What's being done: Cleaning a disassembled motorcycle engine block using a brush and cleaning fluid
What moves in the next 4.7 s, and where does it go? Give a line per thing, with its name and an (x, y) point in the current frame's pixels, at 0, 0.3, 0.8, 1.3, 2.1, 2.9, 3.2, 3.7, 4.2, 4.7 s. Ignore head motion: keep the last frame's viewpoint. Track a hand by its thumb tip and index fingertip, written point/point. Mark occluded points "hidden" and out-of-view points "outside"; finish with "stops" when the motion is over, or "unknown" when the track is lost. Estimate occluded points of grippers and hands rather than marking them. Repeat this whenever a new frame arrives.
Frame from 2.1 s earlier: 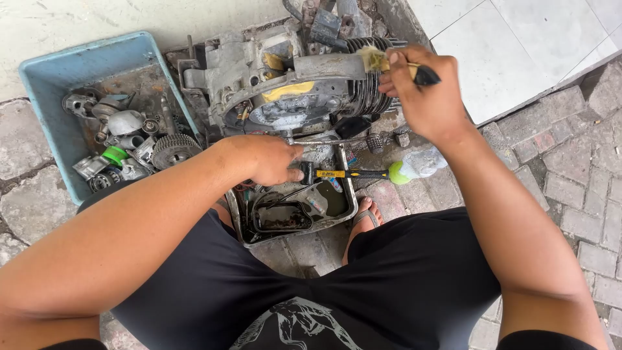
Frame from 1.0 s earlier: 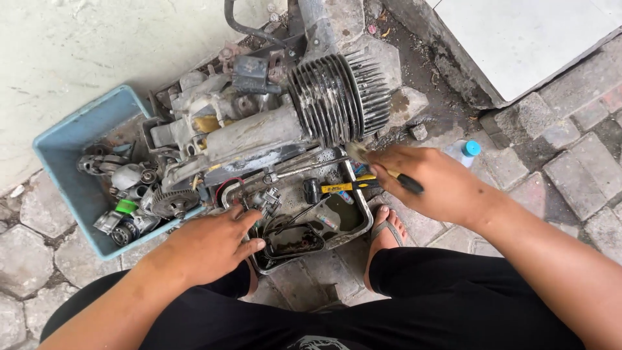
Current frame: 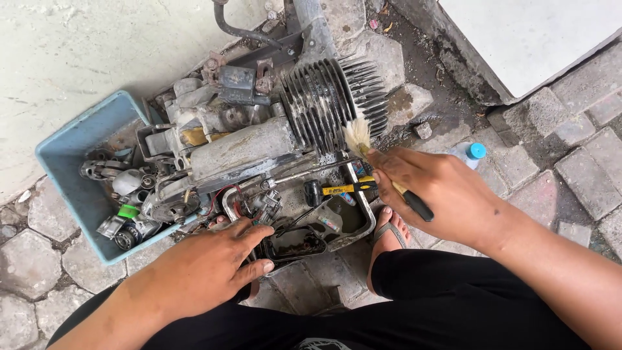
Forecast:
wooden paintbrush with black handle tip: (387, 173) (389, 181) (391, 163) (346, 133) (329, 191) (330, 199) (334, 133) (312, 21) (290, 32) outside
left hand: (270, 267)/(273, 224) (272, 261)/(274, 224) (258, 265)/(258, 223) (254, 266)/(256, 226) (238, 263)/(242, 224) (253, 269)/(256, 225) (247, 265)/(246, 218) (228, 273)/(222, 238) (283, 259)/(285, 220) (279, 225)/(293, 200)
right hand: (378, 181)/(368, 163) (378, 181)/(363, 158) (379, 163)/(369, 167) (337, 136)/(326, 123) (332, 211)/(329, 191) (324, 208)/(320, 203) (326, 108)/(328, 135) outside (228, 14)/(288, 44) (257, 1)/outside

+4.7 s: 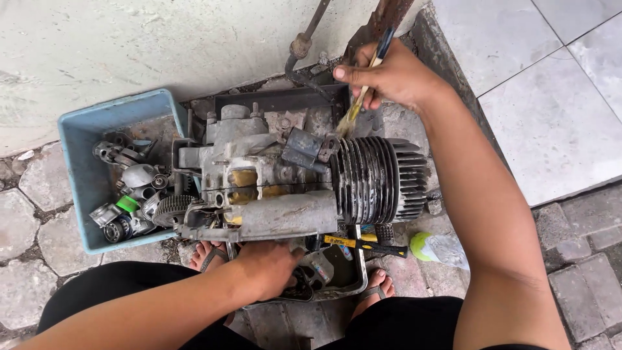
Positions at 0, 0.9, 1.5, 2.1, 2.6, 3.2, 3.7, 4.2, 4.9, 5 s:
wooden paintbrush with black handle tip: (366, 84) (369, 85) (402, 97) (405, 136) (389, 107) (401, 92) (369, 212) (363, 276) (346, 272) (358, 270)
left hand: (284, 277)/(303, 253) (291, 288)/(318, 261) (304, 289)/(308, 260) (302, 288)/(310, 258) (302, 289)/(309, 256) (299, 291)/(307, 258) (282, 305)/(290, 266) (226, 309)/(228, 276) (240, 286)/(240, 252) (241, 287)/(239, 253)
right hand: (336, 75)/(367, 83) (334, 72)/(368, 83) (369, 76)/(395, 87) (359, 125)/(393, 156) (353, 93)/(386, 124) (382, 43)/(397, 74) (330, 196)/(360, 230) (346, 274)/(360, 284) (325, 285)/(336, 279) (333, 282)/(349, 285)

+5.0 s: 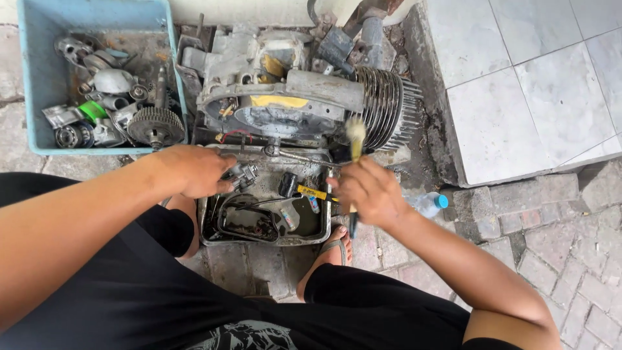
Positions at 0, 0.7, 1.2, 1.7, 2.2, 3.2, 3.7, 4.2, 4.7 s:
wooden paintbrush with black handle tip: (355, 175) (376, 166) (355, 181) (360, 174) (385, 162) (353, 178) (353, 180) (386, 164) (391, 171)
left hand: (235, 188)/(231, 164) (236, 188)/(236, 161) (242, 188)/(242, 160) (246, 186)/(246, 161) (249, 187)/(251, 161) (246, 187)/(248, 160) (247, 187)/(251, 159) (246, 191)/(249, 166) (240, 189)/(243, 164)
right hand: (331, 184)/(344, 189) (353, 179)/(366, 184) (341, 186)/(347, 188) (337, 186)/(349, 190) (360, 182)/(374, 179) (330, 184)/(341, 184) (329, 197)/(340, 193) (359, 177)/(374, 177) (366, 184)/(383, 181)

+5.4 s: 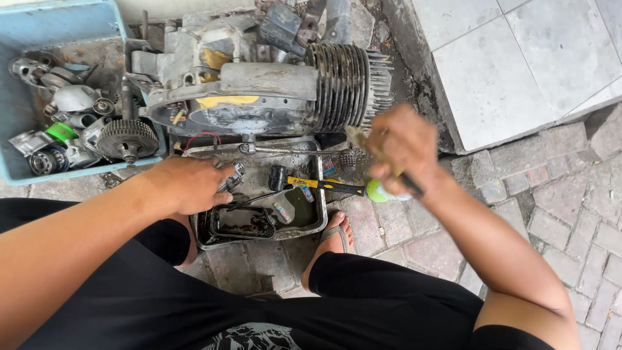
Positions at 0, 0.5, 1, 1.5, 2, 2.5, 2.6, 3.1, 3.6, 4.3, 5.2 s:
wooden paintbrush with black handle tip: (384, 160) (436, 123) (441, 123) (431, 103) (428, 78) (461, 33) (440, 26) (392, 38) (419, 57) (451, 87) (424, 153)
left hand: (232, 196)/(232, 170) (216, 207)/(218, 180) (223, 203)/(227, 174) (223, 198)/(225, 168) (222, 197)/(224, 167) (224, 197)/(228, 170) (225, 197)/(227, 169) (212, 199)/(212, 172) (273, 202)/(285, 182) (394, 130)/(396, 82) (377, 150)/(383, 87)
right hand: (367, 169)/(371, 154) (426, 118)/(411, 113) (428, 116)/(421, 124) (418, 92)/(412, 99) (417, 62)/(429, 96) (468, 19)/(438, 20) (446, 14)/(430, 14) (390, 27)/(374, 28) (433, 41)/(403, 40) (451, 74)/(441, 82) (423, 143)/(412, 151)

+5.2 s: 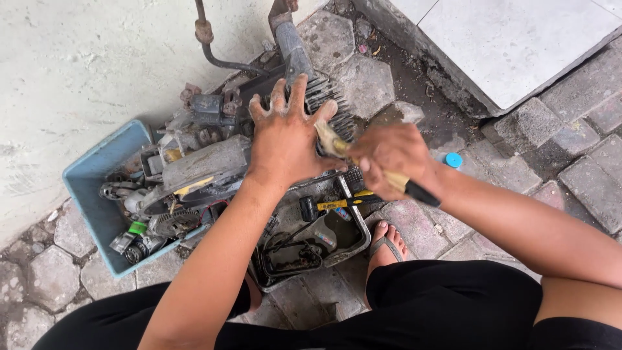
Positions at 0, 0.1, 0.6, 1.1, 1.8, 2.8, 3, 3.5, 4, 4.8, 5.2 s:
wooden paintbrush with black handle tip: (375, 167) (373, 166) (386, 174) (385, 188) (384, 194) (396, 146) (390, 129) (406, 131) (378, 202) (242, 203) (252, 213)
blue-capped plastic bottle of green fluid: (433, 175) (433, 175) (433, 175) (433, 175) (433, 175) (433, 175) (433, 175) (433, 175) (428, 189) (427, 161) (356, 177)
left hand: (348, 170)/(329, 109) (343, 169)/(330, 107) (329, 169)/(329, 107) (326, 167)/(327, 107) (326, 165)/(330, 107) (330, 164)/(328, 107) (330, 165)/(329, 108) (370, 146)/(368, 115) (379, 227)/(372, 210) (303, 220)/(273, 210) (280, 223)/(278, 213)
right hand: (365, 159)/(366, 168) (373, 161)/(371, 167) (380, 184)/(370, 167) (372, 199)/(373, 187) (371, 202)/(372, 195) (379, 134)/(376, 139) (375, 127)/(383, 135) (374, 131)/(371, 129) (434, 186)/(450, 178) (536, 115)/(548, 137) unknown

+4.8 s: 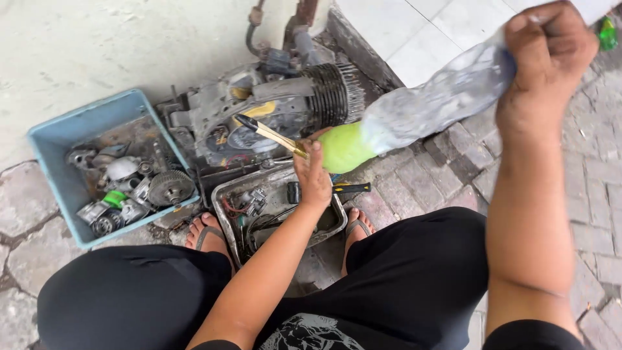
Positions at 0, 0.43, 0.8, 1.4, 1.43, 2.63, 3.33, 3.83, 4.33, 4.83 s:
wooden paintbrush with black handle tip: (282, 142) (287, 153) (289, 155) (282, 164) (280, 165) (280, 180) (284, 179) (286, 181) (291, 178) (328, 147)
blue-capped plastic bottle of green fluid: (428, 109) (383, 115) (356, 130) (368, 163) (384, 153) (453, 128) (518, 105) (586, 97) (421, 133) (393, 104)
left hand: (325, 164)/(314, 144) (321, 151)/(300, 162) (304, 162)/(309, 156) (313, 173)/(303, 173) (311, 175)/(301, 175) (304, 186)/(292, 188) (308, 187)/(296, 187) (312, 190)/(300, 187) (314, 185)/(307, 182) (369, 188)/(347, 152)
right hand: (517, 21)/(521, 30) (379, 113)/(436, 39) (351, 117)/(381, 71) (395, 136)/(442, 87) (444, 106)/(477, 67) (421, 102)/(459, 78) (518, 56)/(549, 66) (609, 111)/(585, 82) (433, 119)/(487, 86) (399, 77)/(439, 14)

